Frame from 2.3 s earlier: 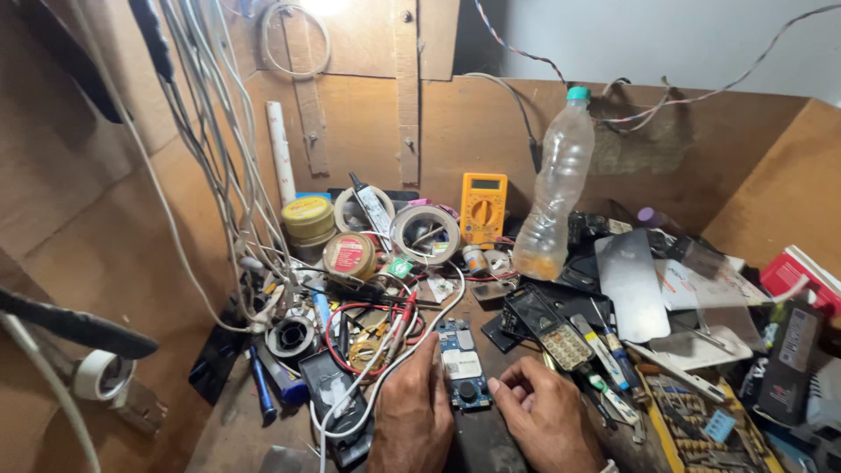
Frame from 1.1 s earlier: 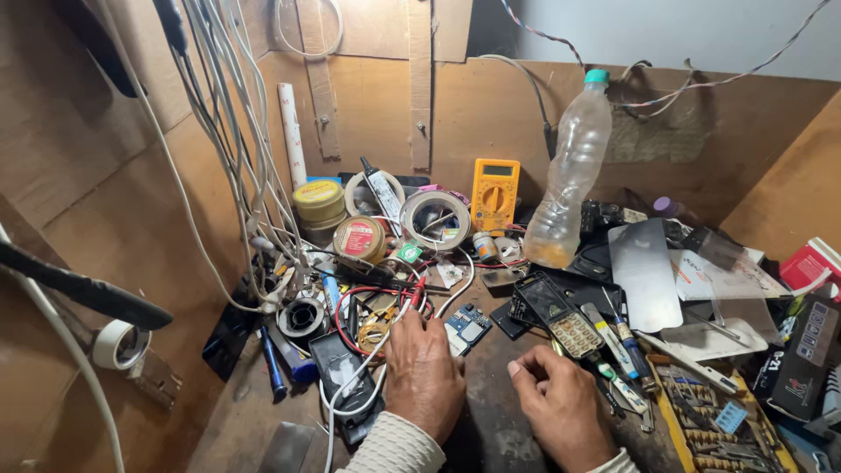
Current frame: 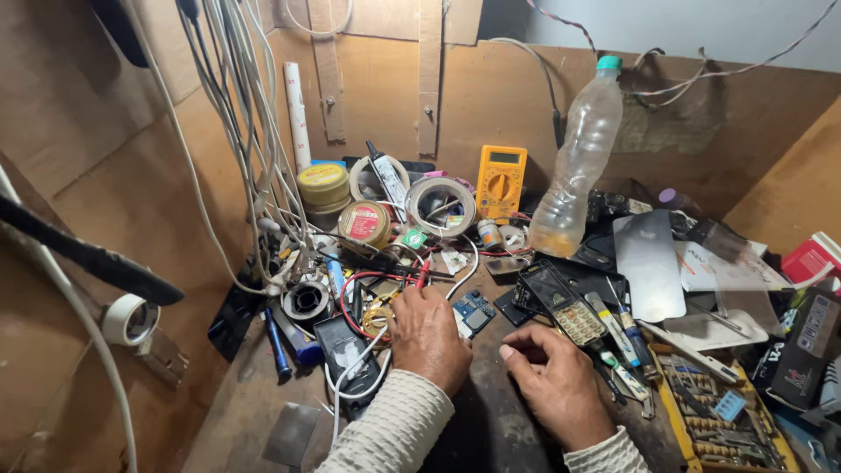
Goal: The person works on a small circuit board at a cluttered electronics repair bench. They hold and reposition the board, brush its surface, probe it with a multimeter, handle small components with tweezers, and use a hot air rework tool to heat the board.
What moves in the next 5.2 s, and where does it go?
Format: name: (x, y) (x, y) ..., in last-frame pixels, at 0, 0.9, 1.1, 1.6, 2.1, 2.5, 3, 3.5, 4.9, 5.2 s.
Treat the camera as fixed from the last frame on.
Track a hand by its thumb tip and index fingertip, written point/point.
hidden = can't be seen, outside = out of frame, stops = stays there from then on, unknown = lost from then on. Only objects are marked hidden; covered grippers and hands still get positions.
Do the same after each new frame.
blue phone circuit board: (468, 318) (473, 316) (474, 314) (475, 321) (488, 311) (479, 327) (465, 302) (486, 314) (468, 319) (470, 319)
left hand: (458, 337)/(432, 304) (453, 331)/(441, 302) (450, 327)/(445, 306) (466, 321)/(469, 318) (462, 296)/(472, 305) (455, 297)/(463, 318) (467, 314)/(455, 294) (448, 284)/(412, 250) (469, 350)/(446, 324) (469, 352)/(449, 321)
right hand: (506, 349)/(510, 343) (503, 351)/(510, 351) (502, 354)/(510, 352) (509, 337)/(511, 341) (506, 333)/(517, 322) (521, 349)/(505, 320) (507, 326)/(503, 315) (519, 319)/(510, 314) (512, 307)/(508, 308) (506, 307)/(508, 312)

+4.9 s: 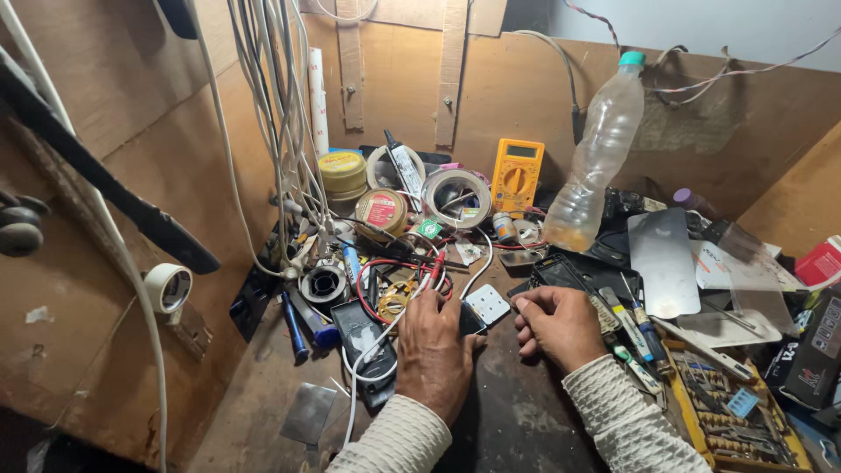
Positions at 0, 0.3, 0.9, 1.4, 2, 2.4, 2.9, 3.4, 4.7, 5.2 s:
left hand: (478, 342)/(456, 316) (478, 344)/(459, 313) (476, 343)/(460, 313) (479, 345)/(460, 309) (477, 343)/(460, 313) (483, 346)/(446, 283) (471, 344)/(445, 289) (467, 337)/(456, 306) (471, 348)/(455, 291) (500, 350)/(485, 300)
right hand: (520, 302)/(516, 303) (515, 302)/(516, 307) (508, 304)/(513, 312) (499, 303)/(509, 305) (502, 301)/(507, 305) (507, 302)/(508, 303) (475, 318)/(488, 311) (567, 322)/(572, 328) (634, 315)/(651, 321) (630, 337)/(649, 343)

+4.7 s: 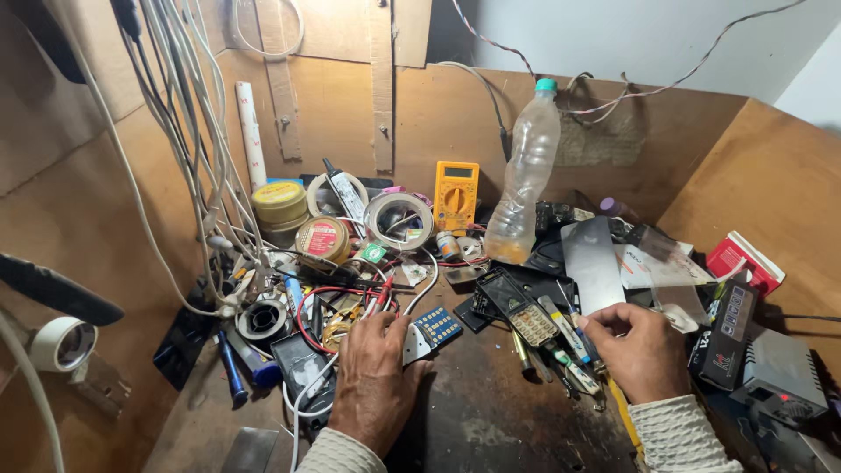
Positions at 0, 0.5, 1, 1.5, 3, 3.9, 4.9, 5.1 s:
clear plastic bottle: (526, 176) (526, 176) (526, 176) (526, 176) (526, 176) (542, 177) (423, 228) (421, 271)
green bottle cap: (545, 85) (545, 85) (545, 85) (545, 85) (545, 85) (574, 85) (512, 150) (538, 239)
green and white toothbrush: (574, 372) (574, 372) (575, 362) (575, 352) (618, 248) (562, 209) (519, 290) (545, 273)
left hand: (427, 370)/(407, 313) (454, 368)/(436, 320) (527, 359)/(524, 314) (540, 341)/(527, 309) (476, 315)/(482, 320) (392, 334)/(398, 326) (423, 283)/(389, 204) (401, 307)/(392, 240)
right hand: (580, 320)/(596, 324) (578, 341)/(595, 345) (563, 366)/(579, 367) (572, 357)/(588, 353) (601, 261)/(601, 266) (512, 208)/(541, 211) (464, 288)/(473, 274) (526, 242)/(514, 258)

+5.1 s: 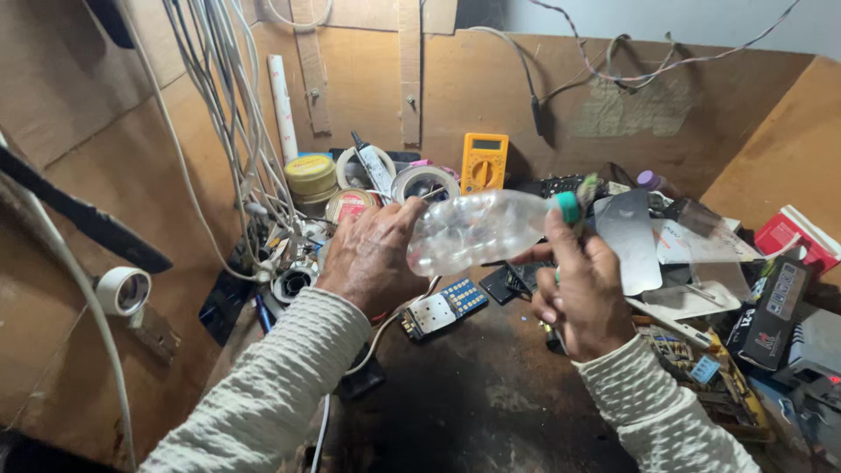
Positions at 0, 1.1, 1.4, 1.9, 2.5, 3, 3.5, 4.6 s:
clear plastic bottle: (447, 239) (433, 256) (433, 258) (428, 256) (431, 252) (430, 254) (431, 256) (438, 251)
green bottle cap: (566, 208) (536, 253) (537, 254) (539, 249) (546, 279) (551, 301) stops
green and white toothbrush: (573, 243) (567, 260) (573, 257) (590, 260) (580, 282) (586, 291) (593, 297) (570, 289)
left hand: (427, 280)/(419, 214) (450, 292)/(448, 227) (446, 295)/(447, 227) (449, 295)/(446, 220) (452, 290)/(443, 211) (448, 293)/(449, 215) (449, 295)/(452, 222) (447, 293)/(465, 217)
right hand: (555, 215)/(543, 232) (535, 258)/(534, 252) (532, 262)/(532, 249) (536, 255)/(537, 244) (551, 298)/(575, 273) (597, 297)/(596, 282) (600, 302)/(592, 272) (572, 297)/(558, 277)

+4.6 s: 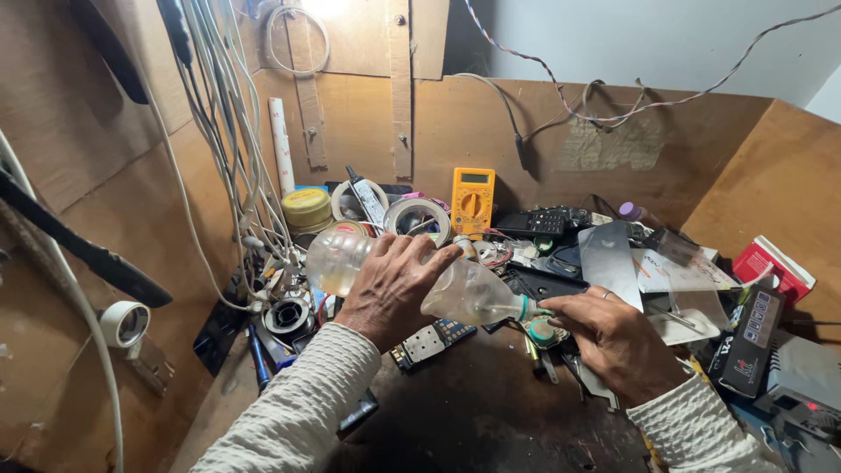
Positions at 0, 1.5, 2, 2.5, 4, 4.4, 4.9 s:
clear plastic bottle: (427, 281) (416, 225) (405, 243) (419, 276) (423, 275) (420, 198) (522, 174)
green bottle cap: (541, 331) (540, 330) (544, 315) (536, 256) (525, 256) (448, 96) (526, 68)
green and white toothbrush: (559, 317) (568, 299) (569, 300) (570, 267) (539, 243) (627, 254) (644, 305)
left hand: (439, 320)/(455, 246) (453, 259)/(411, 191) (439, 277)/(415, 198) (445, 314)/(434, 239) (450, 306)/(439, 233) (459, 207)/(410, 185) (566, 163)/(495, 165)
right hand: (561, 324)/(546, 305) (541, 325)/(556, 314) (532, 319)/(554, 317) (535, 271)/(530, 248) (519, 246)/(527, 264) (614, 252)/(606, 280) (623, 308)/(620, 324)

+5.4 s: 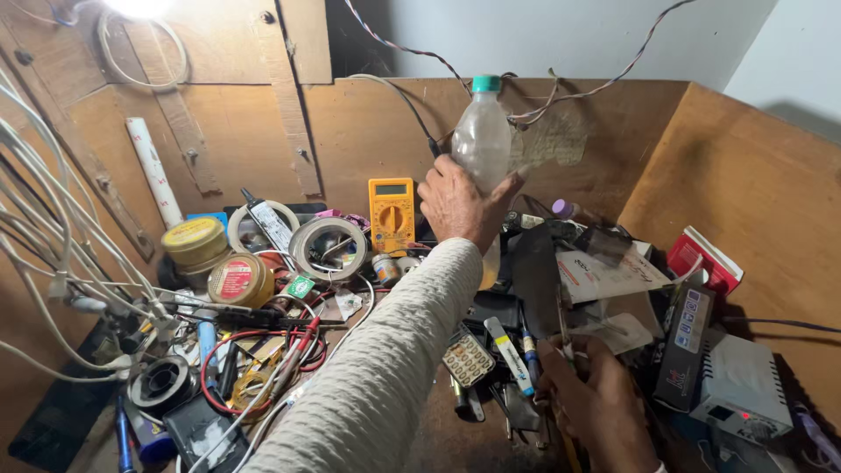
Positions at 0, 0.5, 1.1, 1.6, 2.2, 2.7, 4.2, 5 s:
blue phone circuit board: (357, 375) (357, 375) (357, 375) (374, 363) (366, 366) (373, 362) stops
clear plastic bottle: (481, 177) (470, 182) (463, 188) stops
green bottle cap: (486, 84) (466, 87) stops
green and white toothbrush: (566, 342) (562, 336) (504, 322) (422, 356) (406, 345) (410, 346) (411, 352) (416, 351)
left hand: (526, 177)/(454, 169) (512, 204)/(447, 178) (372, 364)/(357, 326) (377, 385)/(355, 338) (380, 382)/(349, 331) (379, 377)/(353, 328) (377, 377)/(354, 331) (371, 373)/(352, 324)
right hand: (544, 338)/(553, 350) (547, 344)/(545, 344) (514, 339)/(511, 331) (426, 367)/(425, 344) (423, 373)/(416, 345) (418, 371)/(411, 345) (421, 371)/(416, 342) (419, 374)/(415, 348)

